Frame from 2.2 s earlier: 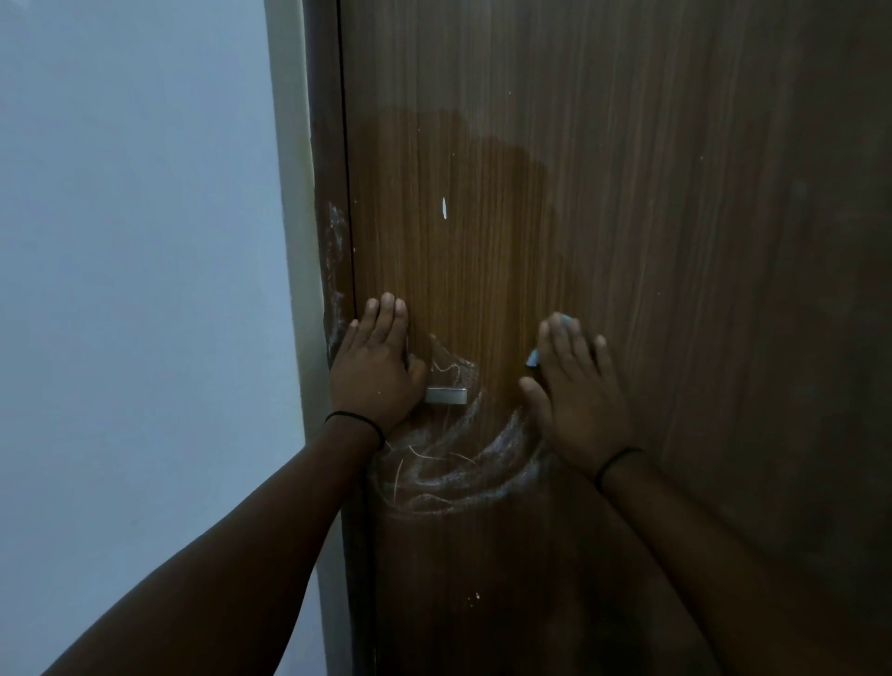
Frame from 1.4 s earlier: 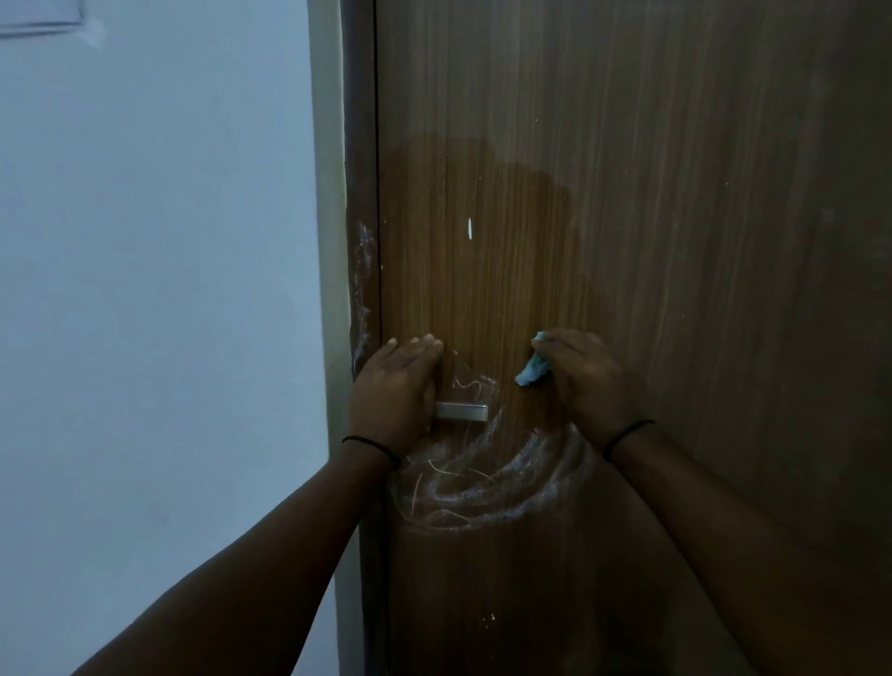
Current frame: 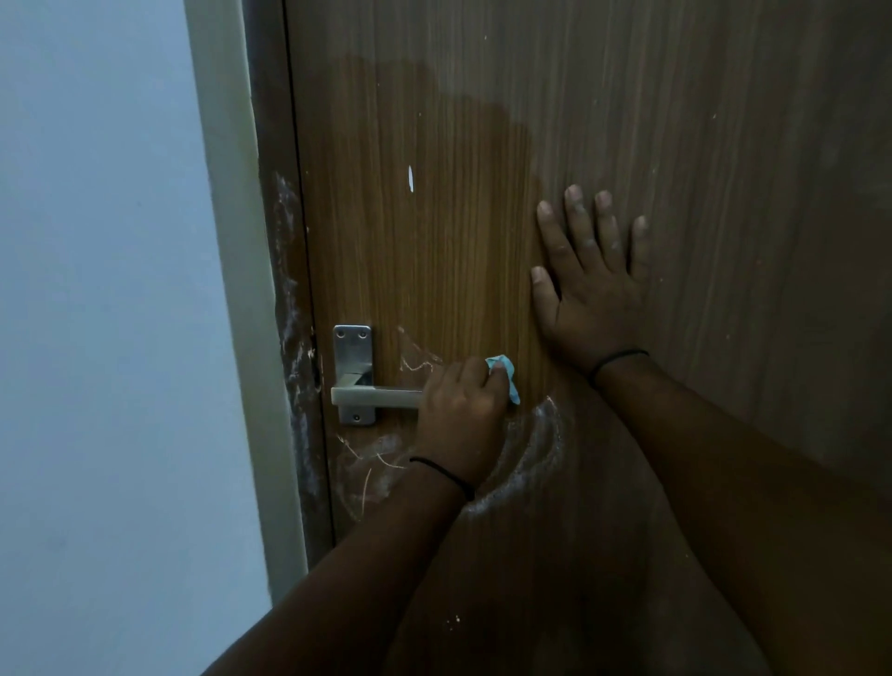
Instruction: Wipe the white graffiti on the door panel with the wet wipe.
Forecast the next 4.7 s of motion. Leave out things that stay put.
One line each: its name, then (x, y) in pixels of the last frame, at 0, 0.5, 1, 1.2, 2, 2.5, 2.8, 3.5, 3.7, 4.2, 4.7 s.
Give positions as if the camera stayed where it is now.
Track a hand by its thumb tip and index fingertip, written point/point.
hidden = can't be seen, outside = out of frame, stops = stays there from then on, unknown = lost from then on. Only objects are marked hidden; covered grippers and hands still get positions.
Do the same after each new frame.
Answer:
light blue wet wipe: (503, 375) (552, 416) (556, 430) (564, 414) (524, 449) (564, 463) (494, 427) (452, 449) (479, 467) (488, 489) (438, 458)
left hand: (501, 389)/(493, 367) (547, 429)/(546, 406) (553, 444)/(551, 419) (564, 424)/(560, 405) (519, 468)/(520, 441) (558, 488)/(563, 464) (492, 443)/(487, 416) (448, 469)/(447, 441) (477, 485)/(479, 460) (483, 502)/(486, 478) (430, 460)/(437, 451)
right hand: (545, 266)/(558, 205) (572, 283)/(571, 228) (580, 287)/(579, 234) (580, 287)/(580, 234) (582, 295)/(584, 240) (582, 294)/(584, 240) (583, 296)/(585, 241) (583, 301)/(588, 247) (584, 300)/(588, 247) (585, 319)/(594, 265) (495, 429)/(477, 378)

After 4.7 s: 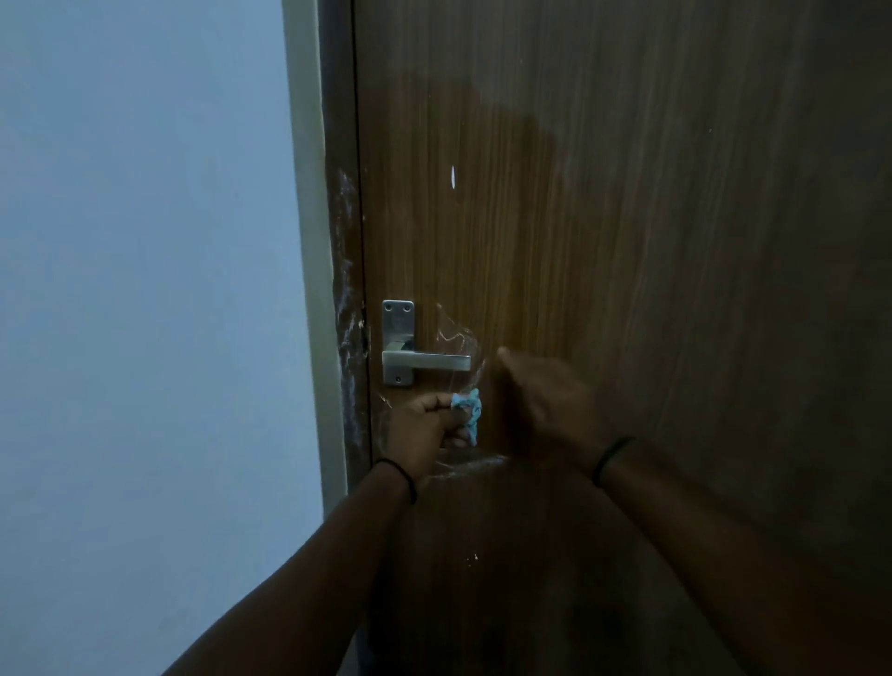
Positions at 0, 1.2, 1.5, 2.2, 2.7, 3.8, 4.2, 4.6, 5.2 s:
light blue wet wipe: (470, 413) (429, 310) (453, 336) (475, 343) hidden (456, 394) (447, 397) (465, 400) (493, 405)
left hand: (464, 414)/(469, 407) (420, 363)/(414, 343) (420, 364)/(414, 347) (418, 367)/(412, 351) (415, 367)/(410, 348) (418, 370)/(411, 349) (420, 373)/(412, 349) (422, 378)/(412, 349) (450, 425)/(450, 401)
right hand: (519, 388)/(505, 346) (440, 314)/(437, 314) (470, 336)/(465, 327) (484, 368)/(477, 344) (438, 424)/(444, 375) (461, 443)/(466, 395) (463, 445)/(457, 401) (443, 419)/(436, 371) (507, 409)/(498, 398)

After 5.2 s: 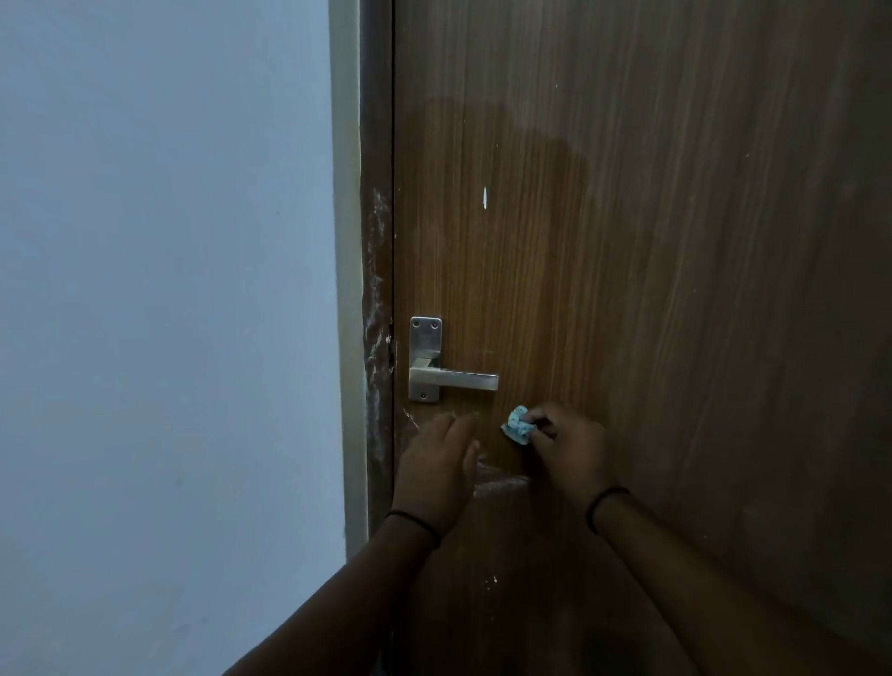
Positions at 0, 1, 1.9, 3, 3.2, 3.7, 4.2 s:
light blue wet wipe: (519, 425) (506, 445) (521, 461) (502, 473) (535, 476) (530, 493) (461, 432)
left hand: (475, 444)/(476, 420) (501, 442)/(500, 422) (517, 475)/(516, 459) (499, 489)/(501, 466) (534, 484)/(534, 475) (528, 503)/(529, 490) (453, 444)/(454, 431)
right hand: (532, 430)/(524, 418) (535, 445)/(510, 436) (546, 326)/(543, 284) (552, 337)/(553, 295) (552, 338)/(555, 295) (551, 339)/(554, 296) (548, 349)/(555, 305)

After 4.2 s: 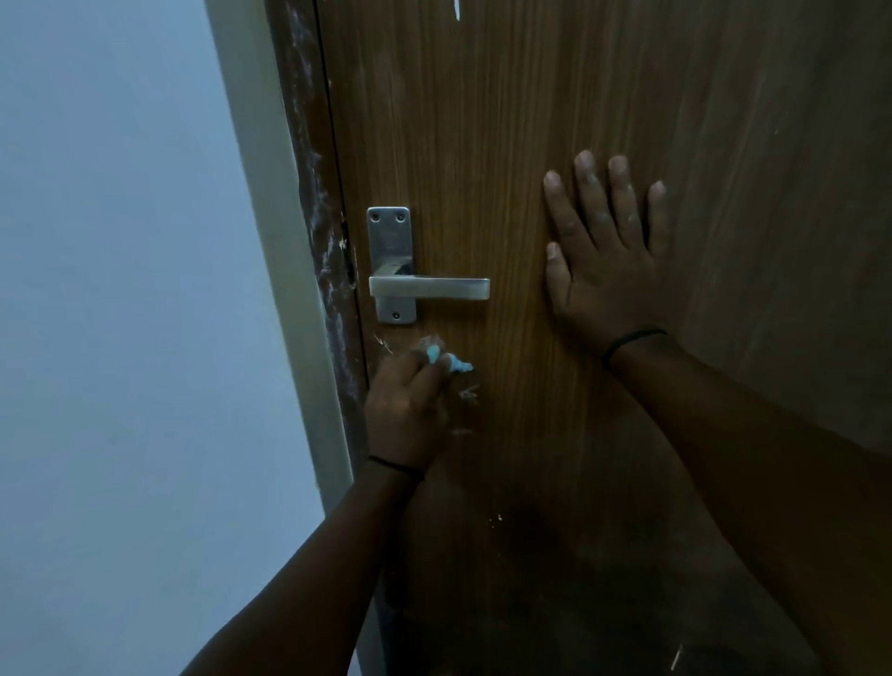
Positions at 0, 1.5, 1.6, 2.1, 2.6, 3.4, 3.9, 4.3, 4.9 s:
light blue wet wipe: (447, 360) (455, 417) (455, 418) (416, 394) (411, 359) (389, 385) (469, 427) (398, 431) (437, 429)
left hand: (439, 374)/(439, 358) (452, 430)/(450, 415) (452, 428)/(450, 416) (411, 409)/(408, 399) (404, 371)/(402, 364) (384, 401)/(385, 402) (461, 441)/(458, 434) (396, 445)/(397, 442) (431, 441)/(427, 434)
right hand: (557, 242)/(566, 174) (550, 273)/(568, 209) (542, 285)/(563, 221) (520, 371)/(529, 318) stops

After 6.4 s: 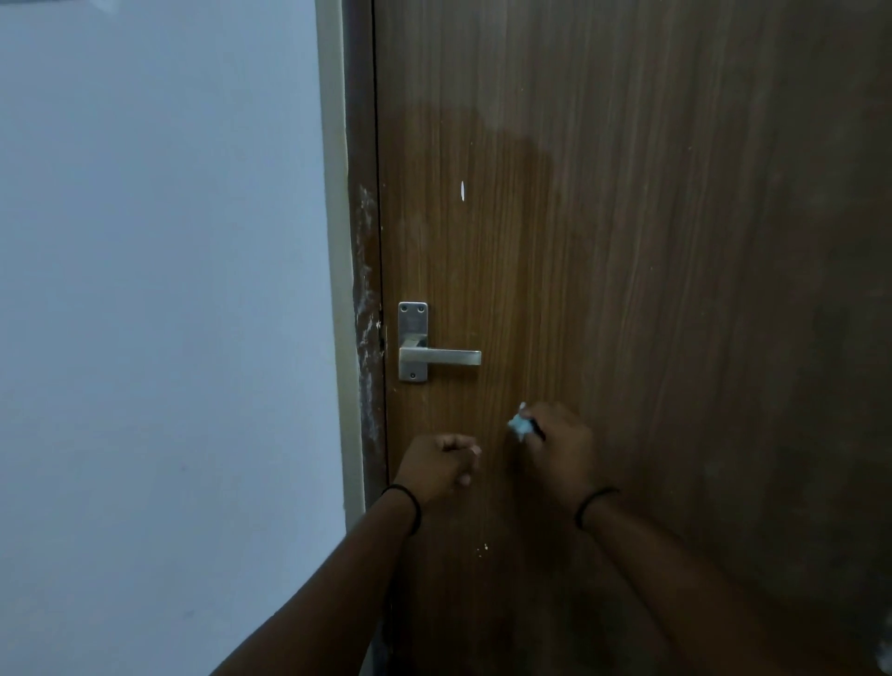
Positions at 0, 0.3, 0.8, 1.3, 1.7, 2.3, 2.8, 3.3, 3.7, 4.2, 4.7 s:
light blue wet wipe: (520, 424) (567, 267) (532, 454) (519, 451) (417, 444) (429, 434) (384, 356) (468, 352) (435, 347) (386, 321) (403, 305)
left hand: (473, 447)/(478, 441) (463, 425)/(471, 427) (449, 446)/(459, 448) (411, 476)/(426, 480) (397, 466)/(410, 468) (370, 426)/(401, 435) (376, 414)/(392, 417) (371, 403)/(387, 406) (391, 398)/(404, 398) (383, 394)/(396, 395) (378, 391)/(391, 387)
right hand: (526, 427)/(519, 417) (569, 269)/(563, 285) (535, 452)/(540, 461) (520, 455)/(521, 453) (428, 444)/(421, 446) (434, 434)/(423, 428) (414, 370)/(394, 354) (485, 376)/(462, 350) (446, 339)/(437, 336) (402, 317)/(395, 318) (426, 295)/(409, 288)

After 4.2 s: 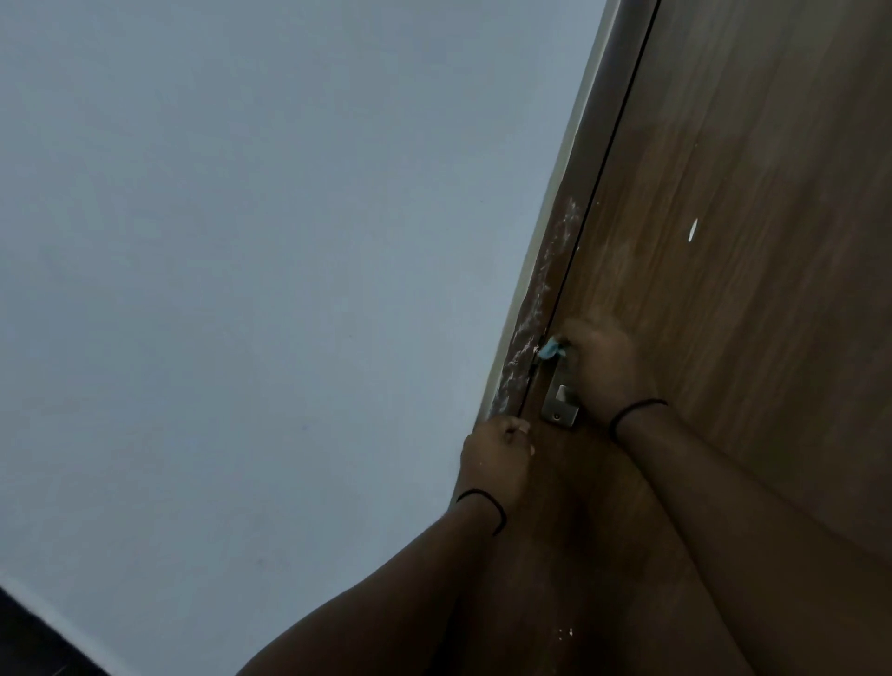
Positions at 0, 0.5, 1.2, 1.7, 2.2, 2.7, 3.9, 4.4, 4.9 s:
light blue wet wipe: (551, 348) (574, 337) (565, 349) (557, 356) (539, 402) (557, 415) (512, 454) (480, 470) (503, 420)
left hand: (522, 426)/(539, 432) (519, 421)/(537, 422) (515, 413)/(530, 412) (541, 356)/(543, 340) (535, 407)/(542, 399) (581, 428)/(586, 426) (496, 521)/(503, 508) (502, 542)/(476, 482) (503, 531)/(474, 467)
right hand: (571, 350)/(562, 349) (608, 334)/(587, 320) (594, 348)/(574, 336) (600, 361)/(589, 341) (634, 410)/(624, 398) (596, 451)/(587, 418) (528, 468)/(518, 456) (499, 481)/(497, 480) (516, 437)/(514, 429)

